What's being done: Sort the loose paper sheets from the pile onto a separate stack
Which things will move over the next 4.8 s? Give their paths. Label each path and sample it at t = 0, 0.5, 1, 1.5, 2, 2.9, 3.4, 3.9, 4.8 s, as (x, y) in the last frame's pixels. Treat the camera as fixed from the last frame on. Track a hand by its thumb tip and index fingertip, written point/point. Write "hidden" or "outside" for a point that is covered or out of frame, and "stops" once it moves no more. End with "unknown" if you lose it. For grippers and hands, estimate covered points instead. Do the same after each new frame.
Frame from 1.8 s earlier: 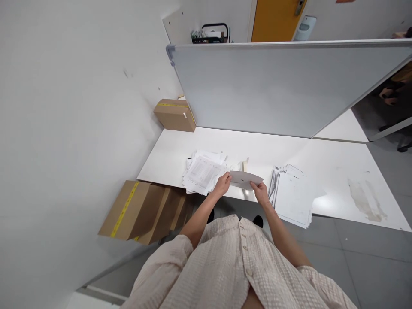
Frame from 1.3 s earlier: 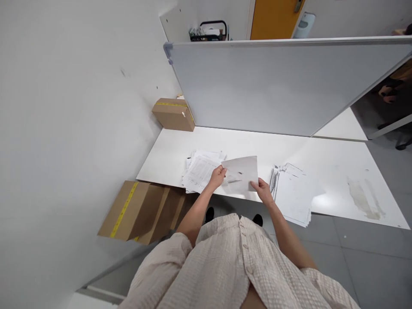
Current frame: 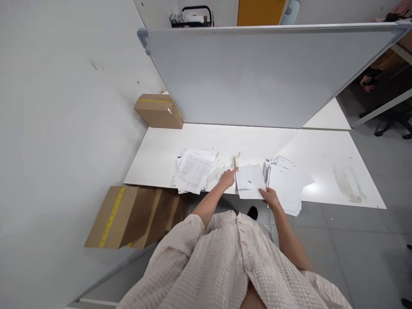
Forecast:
white paper sheets with a small dark mark: (250, 181) (251, 182) (285, 185) stops
paper sheets printed with a table: (194, 170) (194, 170) (194, 170) (194, 170) (195, 170) (217, 182) (233, 185) (234, 180) (226, 178)
left hand: (233, 177)/(237, 169) (233, 177)/(237, 169) (203, 178)/(195, 170) (205, 182)/(197, 173) (204, 181)/(203, 178) (205, 179)/(206, 182) (205, 181)/(197, 173) (192, 177)/(194, 179) (214, 178)/(215, 172)
right hand: (259, 190)/(260, 191) (260, 189)/(261, 191) (294, 194)/(296, 197) (278, 190)/(281, 186) (258, 191)/(259, 186) (230, 179)/(224, 182) (240, 185)/(238, 184) (240, 182)/(238, 180) (237, 176)/(237, 172)

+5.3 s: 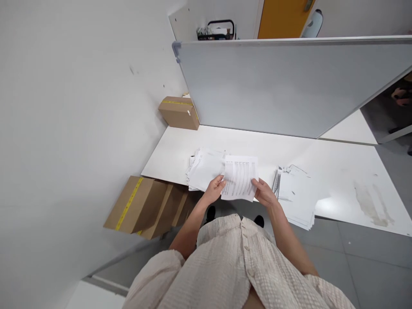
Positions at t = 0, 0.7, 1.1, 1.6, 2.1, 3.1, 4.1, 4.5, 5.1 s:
paper sheets printed with a table: (239, 178) (247, 178) (245, 178) (244, 179) (245, 178) (247, 182) (260, 188) (258, 186) (288, 192)
left hand: (227, 181)/(230, 179) (231, 178)/(231, 181) (231, 175)/(232, 175) (231, 177)/(233, 178) (232, 175)/(233, 174) (232, 174)/(231, 178) (234, 187)/(236, 182) (241, 181)/(247, 173) (221, 181)/(215, 171)
right hand: (253, 179)/(250, 175) (258, 179)/(258, 176) (258, 179)/(257, 177) (256, 182)/(255, 180) (256, 180)/(256, 179) (257, 187)/(256, 188) (267, 194)/(267, 196) (267, 192)/(268, 195) (296, 199)/(296, 201)

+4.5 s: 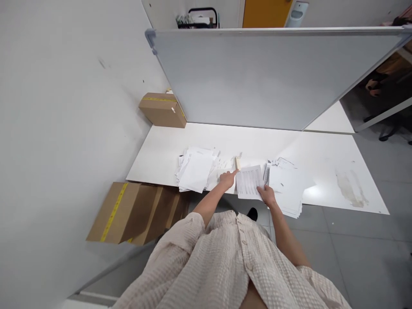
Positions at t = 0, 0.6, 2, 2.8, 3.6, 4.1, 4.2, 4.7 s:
paper sheets printed with a table: (249, 182) (277, 185) (286, 189) stops
bunch of printed paper forms: (196, 170) (196, 170) (241, 183) (245, 178) (237, 172) (238, 176) stops
left hand: (232, 178)/(237, 170) (212, 180)/(206, 170) (207, 174)/(203, 170) (188, 163)/(189, 170) (222, 167)/(218, 157) (225, 173)/(228, 169) (226, 174)/(228, 170) (227, 180)/(227, 173)
right hand: (258, 187)/(259, 190) (284, 191)/(285, 193) (247, 183)/(246, 181) (248, 178)/(245, 178) (246, 175)/(241, 172) (245, 178)/(244, 176) stops

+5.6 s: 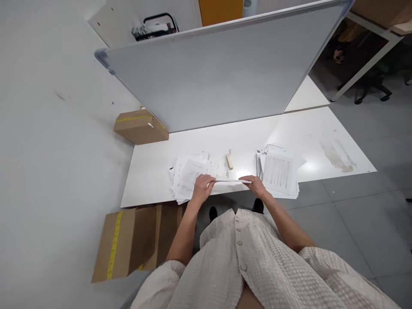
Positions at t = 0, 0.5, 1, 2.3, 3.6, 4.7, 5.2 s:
bunch of printed paper forms: (230, 181) (228, 179) (232, 180) (248, 185) (253, 181) (279, 175) (279, 175)
paper sheets with dark printed text: hidden hidden hidden hidden hidden (189, 175) (220, 187)
left hand: (213, 182)/(216, 180) (213, 180)/(216, 177) (216, 180)/(220, 178) (225, 176)/(227, 169) (220, 176)/(221, 167) (194, 178)/(197, 179) (204, 183)/(207, 184)
right hand: (243, 181)/(238, 180) (244, 180)/(242, 178) (244, 180)/(242, 180) (256, 188)/(257, 190) (262, 184)/(263, 186) (237, 188)/(236, 185) (230, 180)/(227, 181)

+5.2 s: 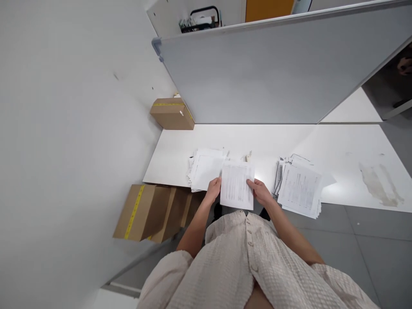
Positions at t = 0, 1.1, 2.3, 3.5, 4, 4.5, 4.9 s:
paper sheets with dark printed text: (237, 185) (238, 179) (245, 174) (242, 180) (246, 179) (244, 176) (244, 176)
left hand: (222, 177)/(224, 179) (222, 175)/(221, 178) (233, 172)/(234, 170) (244, 181)/(249, 179) (228, 176)/(231, 175) stops
right hand: (248, 180)/(245, 180) (252, 178)/(248, 176) (257, 176)/(254, 172) (255, 183)/(251, 179) (262, 183)/(258, 179) stops

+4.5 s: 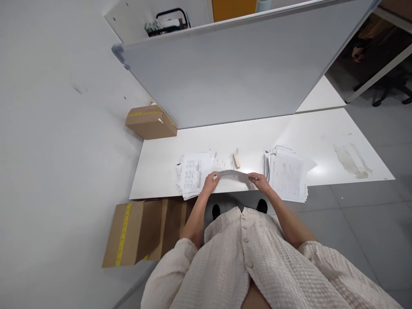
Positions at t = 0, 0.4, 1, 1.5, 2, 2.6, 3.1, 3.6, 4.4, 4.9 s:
paper sheets with dark printed text: (233, 175) (233, 175) (243, 184) (248, 180) (253, 187) (252, 178) (256, 177) (283, 175) stops
left hand: (219, 177)/(221, 175) (221, 176)/(221, 177) (226, 177)/(226, 179) (232, 174)/(231, 174) (239, 176)/(238, 177) (236, 173)/(237, 165) (236, 174)/(237, 166) (212, 178)/(204, 170) (205, 179)/(205, 181) (205, 177)/(206, 181)
right hand: (249, 177)/(247, 177) (249, 177)/(247, 177) (257, 186)/(255, 186) (262, 185)/(260, 185) (264, 191)/(263, 191) (261, 184)/(260, 184) (267, 183)/(265, 184) (295, 177)/(301, 175) (240, 194)/(237, 188) (241, 194)/(238, 189)

